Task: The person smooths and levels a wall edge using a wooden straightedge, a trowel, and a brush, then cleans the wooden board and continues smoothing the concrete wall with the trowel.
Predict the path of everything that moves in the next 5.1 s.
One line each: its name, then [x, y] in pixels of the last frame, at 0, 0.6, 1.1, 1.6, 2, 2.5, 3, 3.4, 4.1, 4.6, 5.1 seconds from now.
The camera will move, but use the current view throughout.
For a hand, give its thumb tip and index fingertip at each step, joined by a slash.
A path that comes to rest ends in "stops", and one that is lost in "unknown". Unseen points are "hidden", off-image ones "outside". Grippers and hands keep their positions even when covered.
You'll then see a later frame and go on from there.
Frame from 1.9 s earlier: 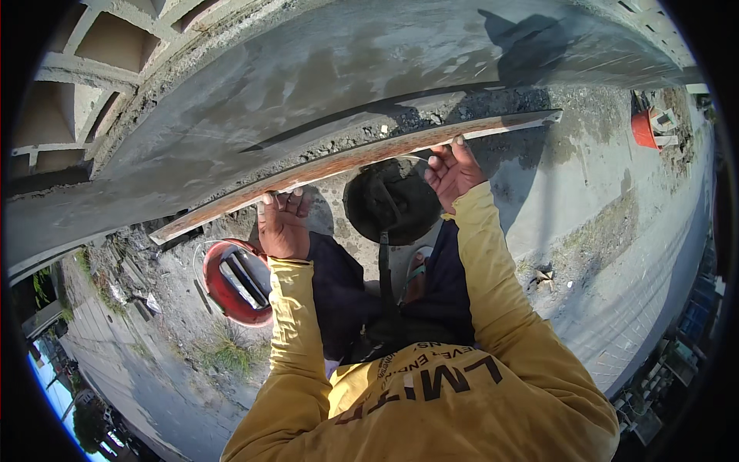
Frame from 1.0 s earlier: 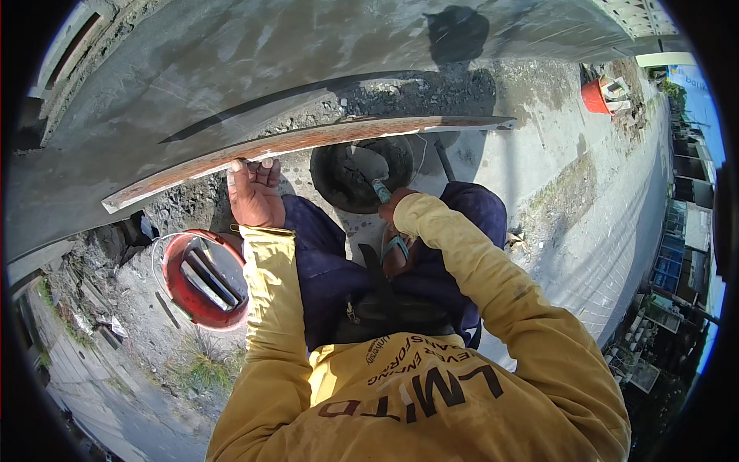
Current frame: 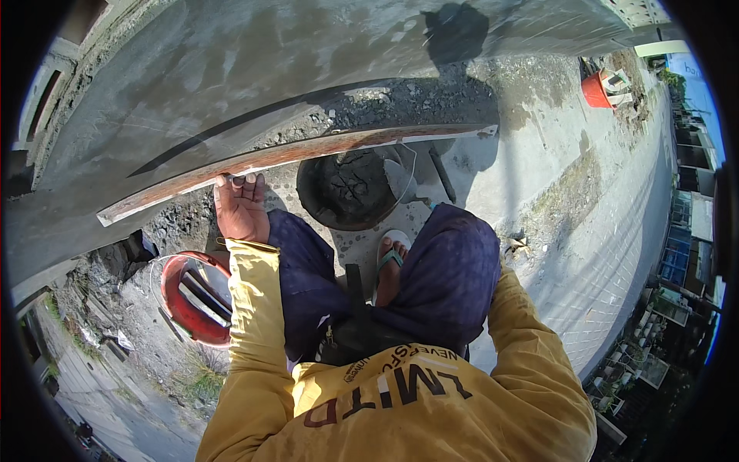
long wooden straightedge: [283, 155] [280, 152] [293, 162] [287, 182] [234, 193] [122, 282] [127, 323] [126, 317] [129, 335] [142, 344] [144, 354]
steel trowel with teal handle: [409, 191] [416, 195] [422, 199] [403, 193] [484, 209] [523, 114] outside outside outside outside outside
left hand: [219, 180]/[230, 176] [213, 182]/[226, 178] [211, 187]/[223, 177] [197, 214]/[208, 206] [135, 284]/[136, 262] [91, 396]/[77, 373] [97, 393]/[90, 370] [96, 387]/[90, 366] [110, 399]/[100, 379] [124, 418]/[111, 394] [127, 426]/[113, 403]
right hand: [460, 225]/[461, 219] [455, 223]/[457, 212] [418, 202]/[424, 193] [409, 204]/[410, 191] [471, 232]/[478, 223] [509, 133]/[520, 123] outside outside outside outside outside

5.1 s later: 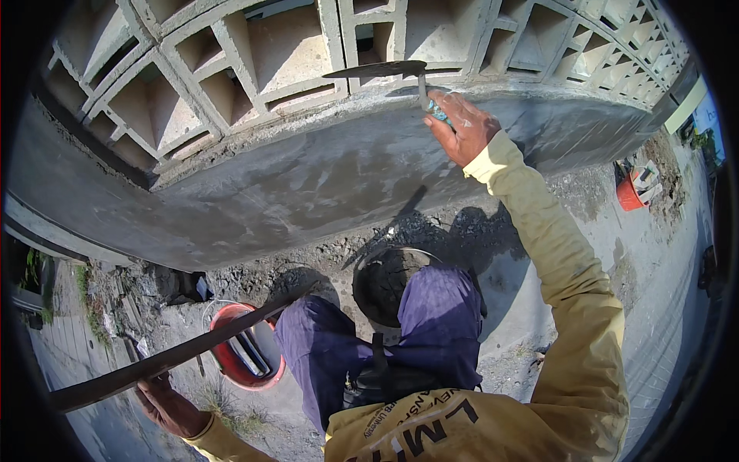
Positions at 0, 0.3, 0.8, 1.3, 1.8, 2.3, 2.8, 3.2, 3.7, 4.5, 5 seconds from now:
long wooden straightedge: [191, 349] [193, 343] [209, 327] [199, 312] [197, 291] [195, 272] [210, 319] [219, 342] [227, 338] [239, 340] [240, 345]
steel trowel with teal handle: [406, 72] [429, 72] [449, 239] [520, 240] [590, 266] [583, 269] [471, 107] [392, 71] [400, 65] [394, 80] [380, 65]
dark mortar bucket: [393, 286] [393, 286] [394, 285] [454, 274] [542, 297] [541, 302] stops
left hand: [140, 383]/[137, 365] [138, 373]/[136, 356] [139, 356]/[137, 339] [150, 333]/[151, 316] [158, 305]/[161, 291] [179, 287]/[184, 274] [181, 340]/[183, 322] [190, 361]/[196, 347] [203, 356]/[208, 342] [205, 361]/[209, 345] [205, 364]/[210, 348]
right hand: [430, 124]/[430, 96] [443, 137]/[451, 111] [436, 264]/[444, 267] [504, 255]/[502, 265] [577, 268]/[575, 279] [572, 279]/[571, 286] [487, 166]/[492, 145] [425, 122]/[426, 95] [429, 120]/[428, 92] [423, 123]/[422, 98] [412, 122]/[411, 94]

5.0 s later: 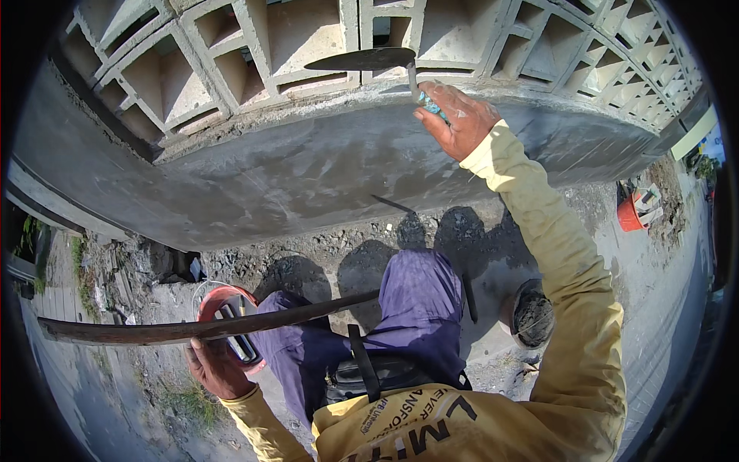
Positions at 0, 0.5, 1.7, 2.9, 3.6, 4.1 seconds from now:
steel trowel with teal handle: [397, 60] [398, 61] [391, 77] [417, 77] [429, 66] [428, 77]
right hand: [423, 119]/[425, 92] [424, 118]/[425, 88] [416, 122]/[420, 95] [440, 113]/[443, 87] [453, 117]/[457, 95] [450, 120]/[456, 97]

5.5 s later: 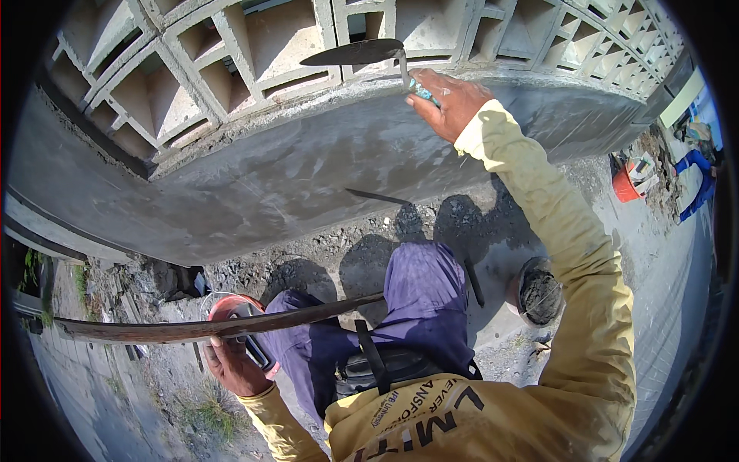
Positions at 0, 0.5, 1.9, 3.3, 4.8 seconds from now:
long wooden straightedge: [242, 327] [241, 333] [221, 328] [216, 338] [253, 303]
steel trowel with teal handle: [387, 52] [399, 70] [368, 73] [223, 118] [155, 187]
left hand: [211, 341]/[214, 325] [209, 345]/[213, 331] [215, 342]/[216, 326] [219, 346]/[226, 340] [263, 310]/[273, 309]
right hand: [416, 105]/[417, 81] [428, 107]/[431, 85] [397, 108]/[396, 81] [255, 148]/[259, 119] [156, 182]/[163, 194]

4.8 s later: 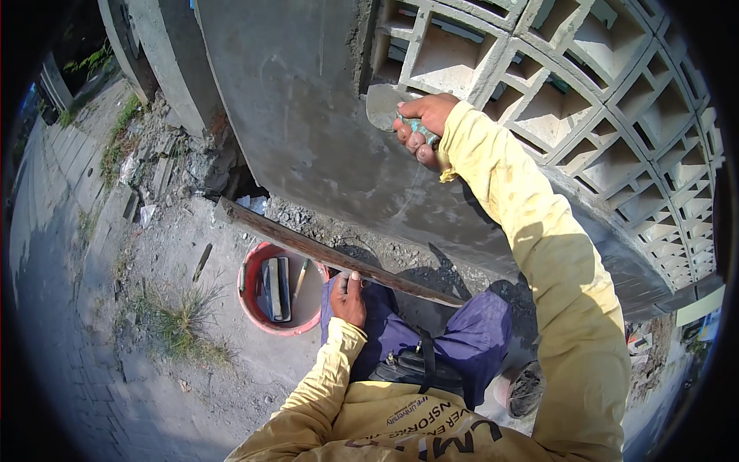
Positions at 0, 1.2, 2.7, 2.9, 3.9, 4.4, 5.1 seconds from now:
long wooden straightedge: [346, 263] [368, 270] [371, 269] [380, 269] [357, 265] [364, 269] [369, 269]
steel trowel with teal handle: [395, 113] [577, 218] [589, 207] [618, 238] [624, 253] [625, 246] [617, 242]
left hand: [353, 275]/[360, 280] [356, 273]/[356, 266] [341, 262]/[347, 264] [355, 262]/[356, 262] [341, 267]/[335, 253] [335, 265]/[337, 259] [345, 265]/[350, 263]
right hand: [400, 110]/[398, 124] [567, 248]/[578, 236] [587, 242]/[592, 229] [611, 265]/[616, 255] [627, 271]/[632, 263] [628, 261]/[633, 252] [629, 255]/[629, 249]

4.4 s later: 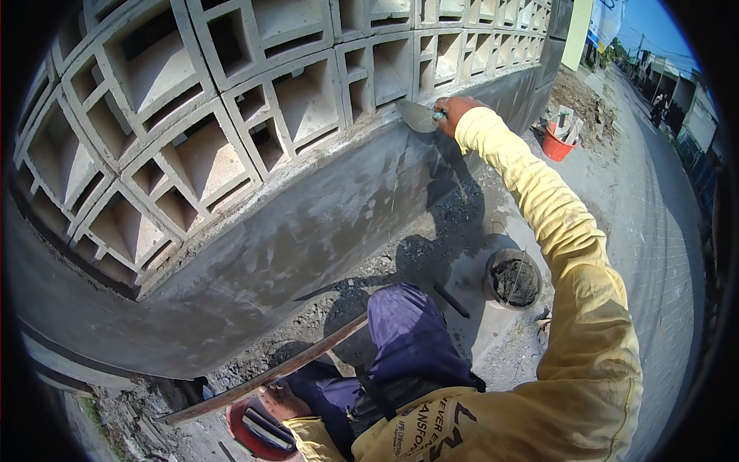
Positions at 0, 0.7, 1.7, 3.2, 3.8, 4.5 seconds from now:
long wooden straightedge: [279, 371] [277, 372] [276, 372] [259, 290] [264, 362] [294, 443]
steel trowel with teal handle: [425, 118] [412, 126] [447, 123] [436, 197] [318, 260] hidden
left hand: [259, 391]/[260, 383] [259, 388]/[263, 381] [254, 389]/[259, 383] [230, 316]/[238, 309] [264, 368]/[269, 361] [302, 441]/[303, 434]
right hand: [443, 123]/[440, 109] [435, 120]/[433, 113] [468, 115]/[466, 109] [447, 181]/[440, 179] [348, 274]/[349, 262] [276, 411]/[275, 404]

